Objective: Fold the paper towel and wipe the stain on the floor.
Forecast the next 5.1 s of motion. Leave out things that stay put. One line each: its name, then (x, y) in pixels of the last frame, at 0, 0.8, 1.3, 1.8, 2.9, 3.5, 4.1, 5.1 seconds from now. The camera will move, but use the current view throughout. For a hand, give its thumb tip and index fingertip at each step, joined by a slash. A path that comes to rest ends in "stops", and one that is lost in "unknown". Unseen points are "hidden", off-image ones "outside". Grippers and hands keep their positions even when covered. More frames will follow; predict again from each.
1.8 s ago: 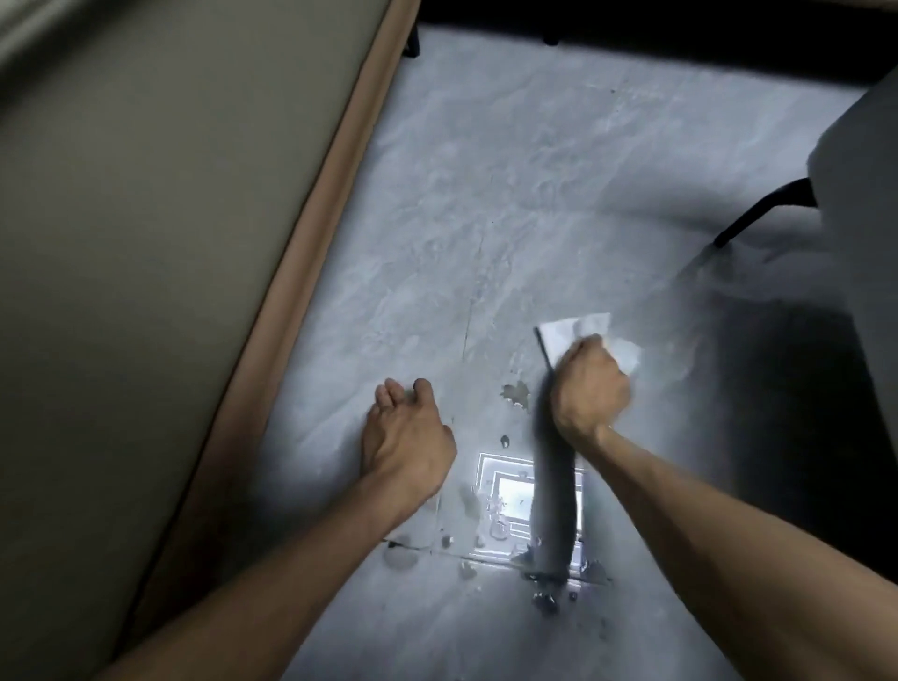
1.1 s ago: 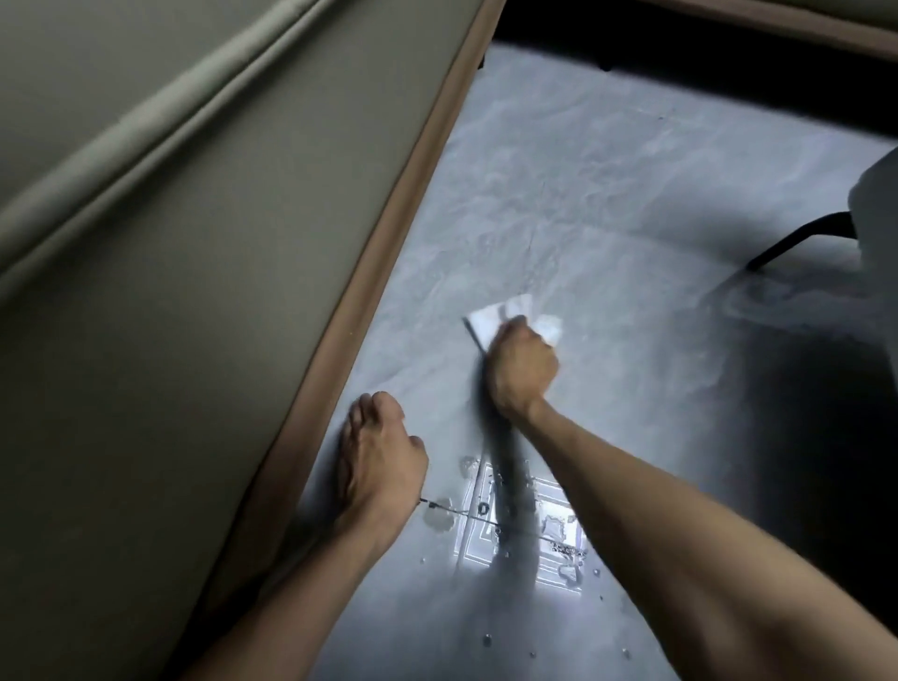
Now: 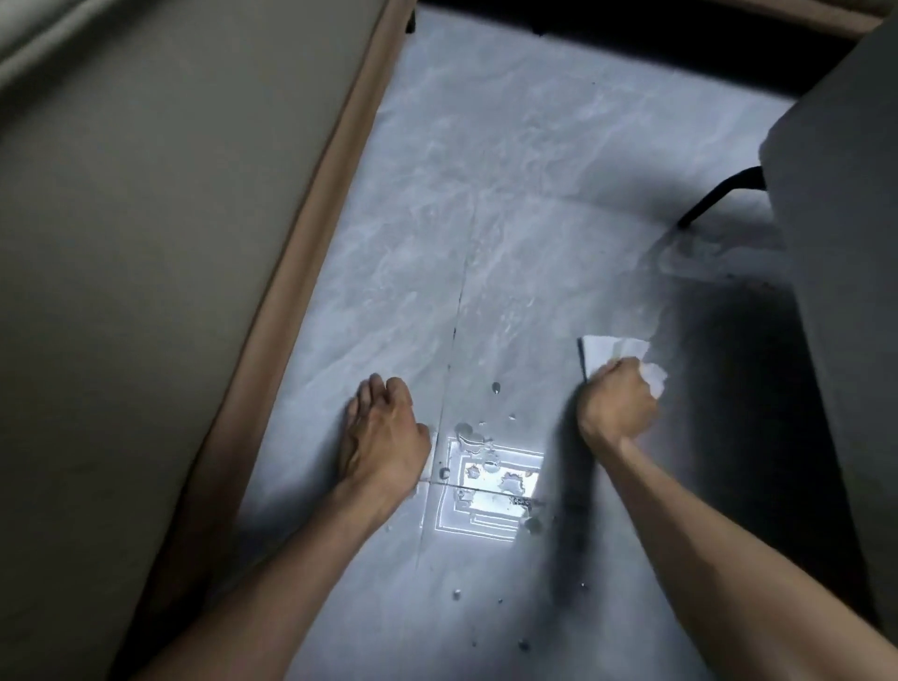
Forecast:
white paper towel: (617, 358) (461, 352) (446, 391) (562, 430) (410, 431) (352, 464) (414, 503) (361, 463)
left hand: (406, 423)/(398, 396) (409, 418)/(402, 396) (389, 404)/(392, 388) (436, 408)/(416, 379) (317, 547)/(316, 520) (317, 554)/(309, 508) (314, 559)/(309, 508) (305, 555)/(283, 499)
right hand: (595, 363)/(590, 377) (497, 361)/(503, 367) (466, 400)/(462, 410) (556, 457)/(552, 464) (417, 463)/(416, 460) (367, 465)/(372, 468) (425, 516)/(430, 519) (384, 469)/(385, 458)

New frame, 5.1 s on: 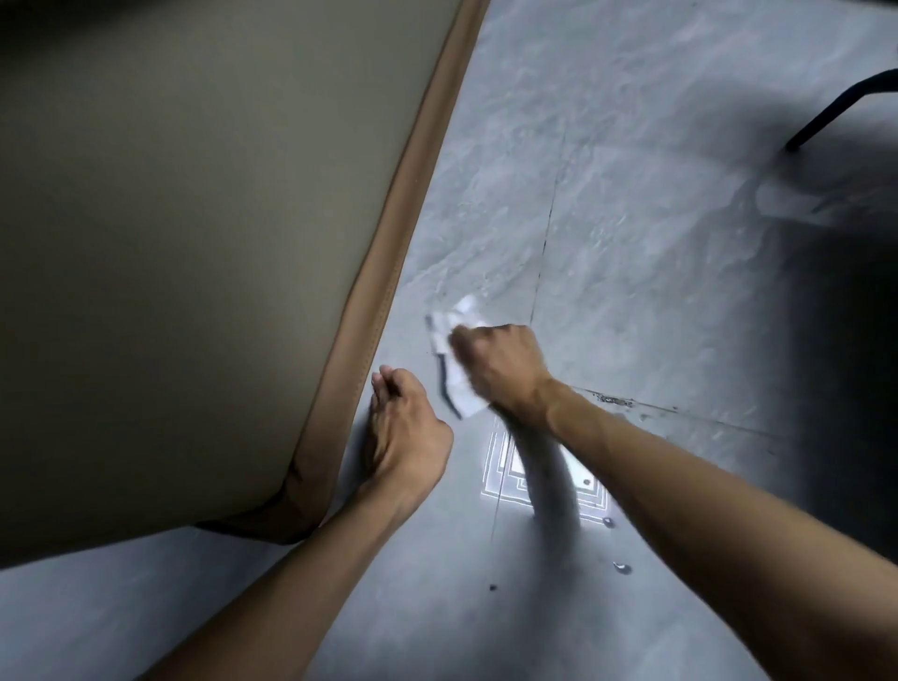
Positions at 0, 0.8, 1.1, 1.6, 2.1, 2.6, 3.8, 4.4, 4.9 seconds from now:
white paper towel: (457, 354) (701, 405) (549, 385) (756, 431) (661, 404) (607, 415) (643, 425) (773, 461) (711, 420)
left hand: (414, 418)/(393, 374) (491, 423)/(495, 384) (501, 420)/(497, 369) (512, 419)/(513, 374) (505, 412)/(517, 386) (510, 419)/(524, 394) (510, 427)/(512, 378) (516, 430)/(527, 403) (501, 436)/(513, 405)
right hand: (479, 359)/(479, 351) (708, 406)/(711, 422) (570, 413)/(570, 413) (766, 440)/(761, 445) (661, 411)/(656, 410) (606, 421)/(611, 394) (653, 417)/(651, 412) (787, 481)/(770, 445) (735, 413)/(729, 406)

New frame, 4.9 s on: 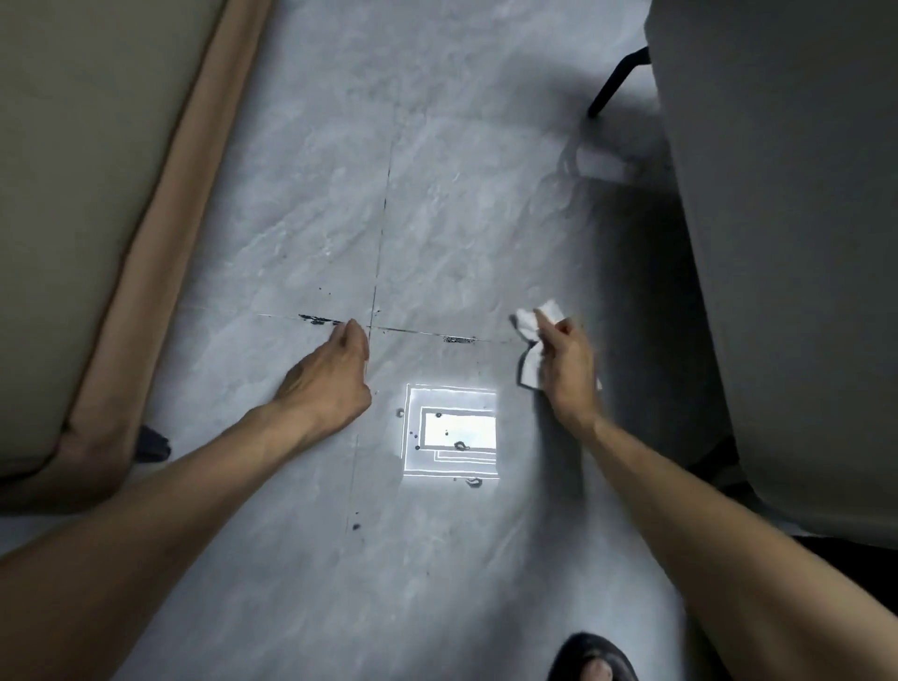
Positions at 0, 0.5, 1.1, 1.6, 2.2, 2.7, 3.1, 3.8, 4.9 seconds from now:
white paper towel: (539, 344) (552, 344) (332, 423) (506, 379) (528, 465) (483, 353) (297, 374) (331, 332) (332, 340)
left hand: (349, 382)/(360, 353) (357, 380)/(360, 335) (290, 377)/(299, 349) (276, 384)/(282, 360) (296, 377)/(304, 352) (259, 396)/(261, 371) (236, 393)/(231, 366) (268, 391)/(254, 352) (285, 397)/(269, 354)
right hand: (554, 335)/(551, 330) (563, 353)/(543, 329) (355, 431)/(349, 377) (479, 388)/(485, 362) (510, 488)/(519, 443) (489, 371)/(485, 330) (309, 377)/(293, 359) (332, 310)/(324, 306) (332, 316)/(329, 315)

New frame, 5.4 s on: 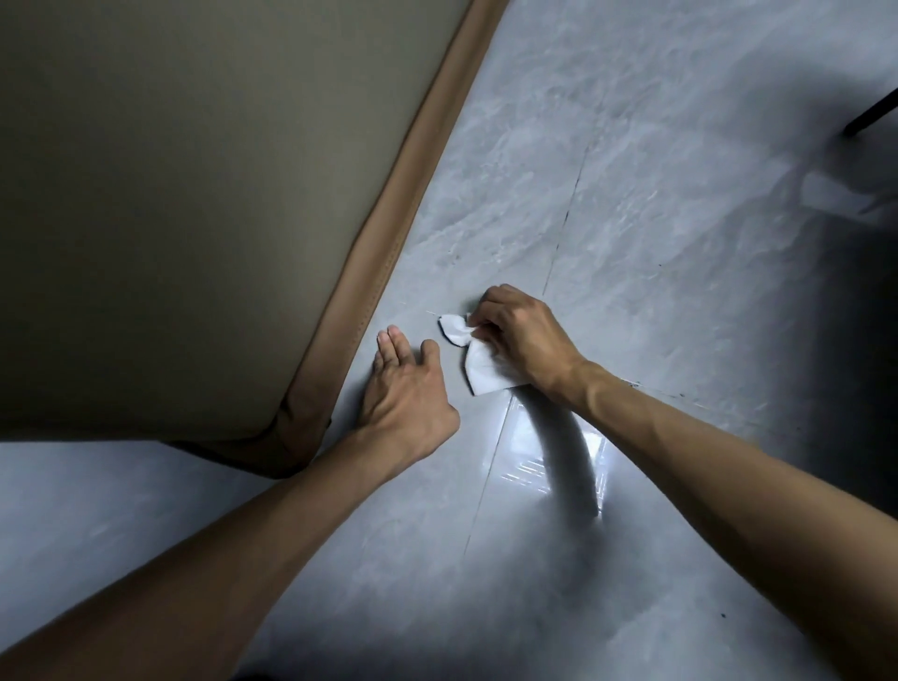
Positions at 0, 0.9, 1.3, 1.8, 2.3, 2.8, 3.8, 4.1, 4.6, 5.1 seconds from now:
white paper towel: (481, 354) (490, 356) (474, 342) (545, 370) (528, 382) (532, 395) (606, 415) (839, 463) (635, 521) (537, 527)
left hand: (432, 400)/(424, 353) (435, 402)/(427, 356) (435, 405)/(427, 357) (432, 397)/(424, 359) (498, 372)/(475, 373) (511, 375)/(502, 362) (556, 409)/(553, 385) (584, 436)/(592, 415) (556, 438)/(565, 415) (519, 425)/(533, 405)
right hand: (491, 331)/(484, 328) (493, 330)/(487, 329) (472, 318)/(464, 314) (552, 338)/(548, 336) (534, 342)/(534, 347) (529, 354)/(528, 364) (653, 422)/(659, 421) (856, 470)/(855, 454) (677, 509)/(683, 517) (548, 521)/(535, 496)

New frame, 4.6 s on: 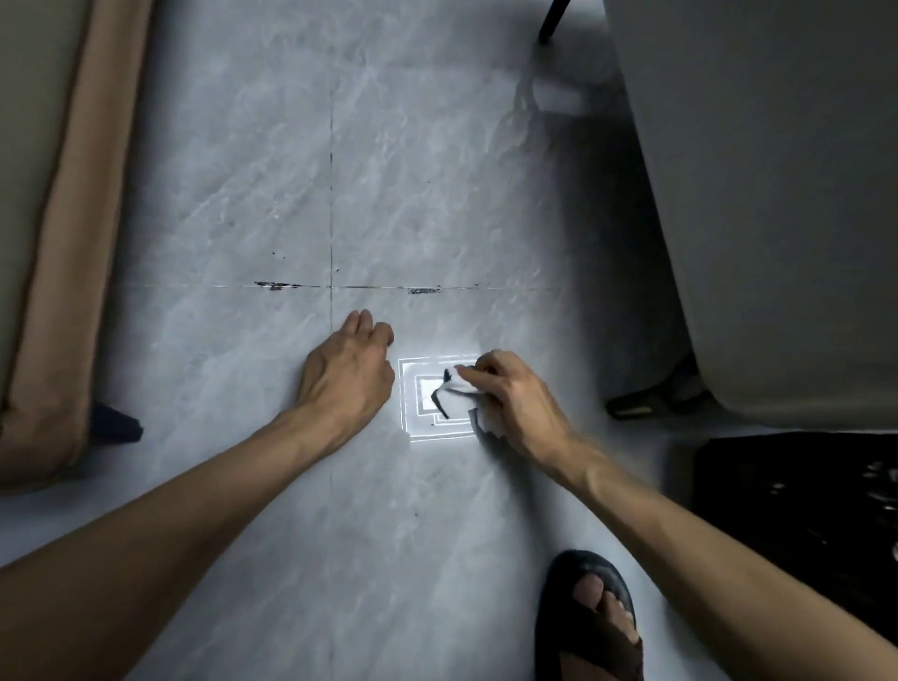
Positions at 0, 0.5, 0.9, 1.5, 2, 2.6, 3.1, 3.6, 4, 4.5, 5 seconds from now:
white paper towel: (464, 397) (376, 434) (409, 456) (451, 299) (425, 288) (429, 287) (420, 288) (430, 290) (424, 291) (452, 283) (509, 263)
left hand: (377, 356)/(381, 335) (335, 357)/(345, 336) (288, 342)/(293, 326) (369, 344)/(346, 301) (358, 335)/(338, 291) (369, 343)/(347, 294) (372, 346)/(350, 297) (371, 346)/(348, 297) (369, 348)/(349, 299) (362, 345)/(345, 296) (350, 345)/(343, 301)
right hand: (490, 373)/(497, 378) (385, 426)/(364, 408) (416, 455)/(402, 432) (437, 292)/(458, 302) (417, 274)/(442, 294) (413, 272)/(439, 294) (408, 274)/(438, 296) (425, 274)/(453, 297) (424, 275)/(453, 298) (446, 272)/(473, 299) (497, 263)/(499, 277)

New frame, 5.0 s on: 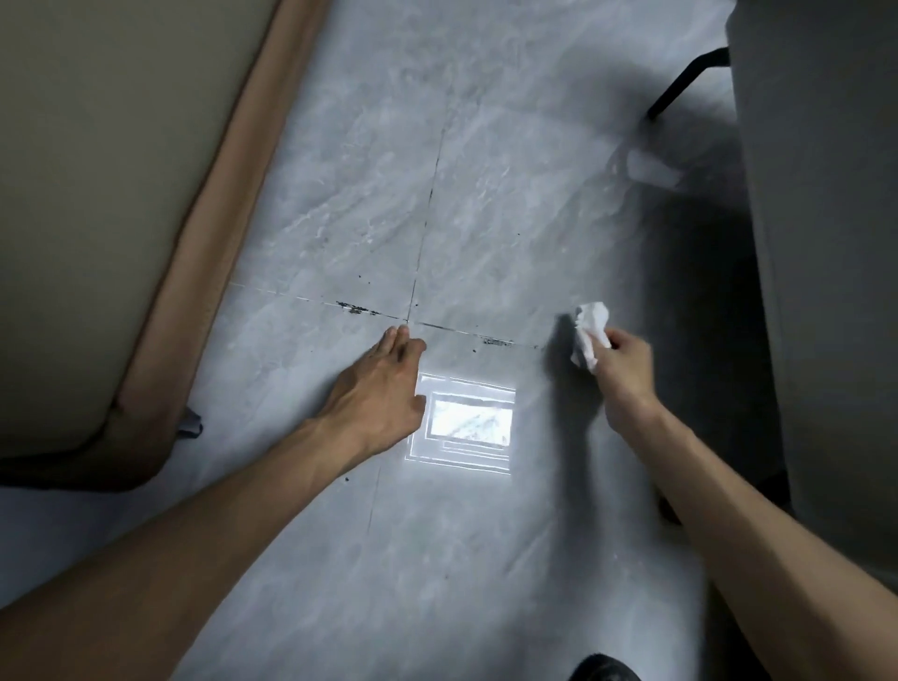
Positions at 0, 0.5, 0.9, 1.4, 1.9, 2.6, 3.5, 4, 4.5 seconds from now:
white paper towel: (589, 334) (362, 319) (345, 305) (335, 298) (584, 345) (560, 351) (324, 344) (372, 496) (458, 331)
left hand: (417, 385)/(417, 338) (332, 387)/(326, 350) (340, 399)/(332, 355) (341, 402)/(333, 358) (374, 388)/(373, 358) (340, 371)/(348, 348) (275, 361)/(271, 320) (296, 375)/(300, 337) (330, 370)/(333, 335)
right hand: (575, 331)/(577, 347) (370, 315)/(376, 316) (351, 310)/(366, 307) (346, 305)/(361, 303) (577, 343)/(571, 357) (554, 354)/(563, 364) (346, 353)/(322, 348) (400, 489)/(385, 483) (460, 333)/(466, 341)

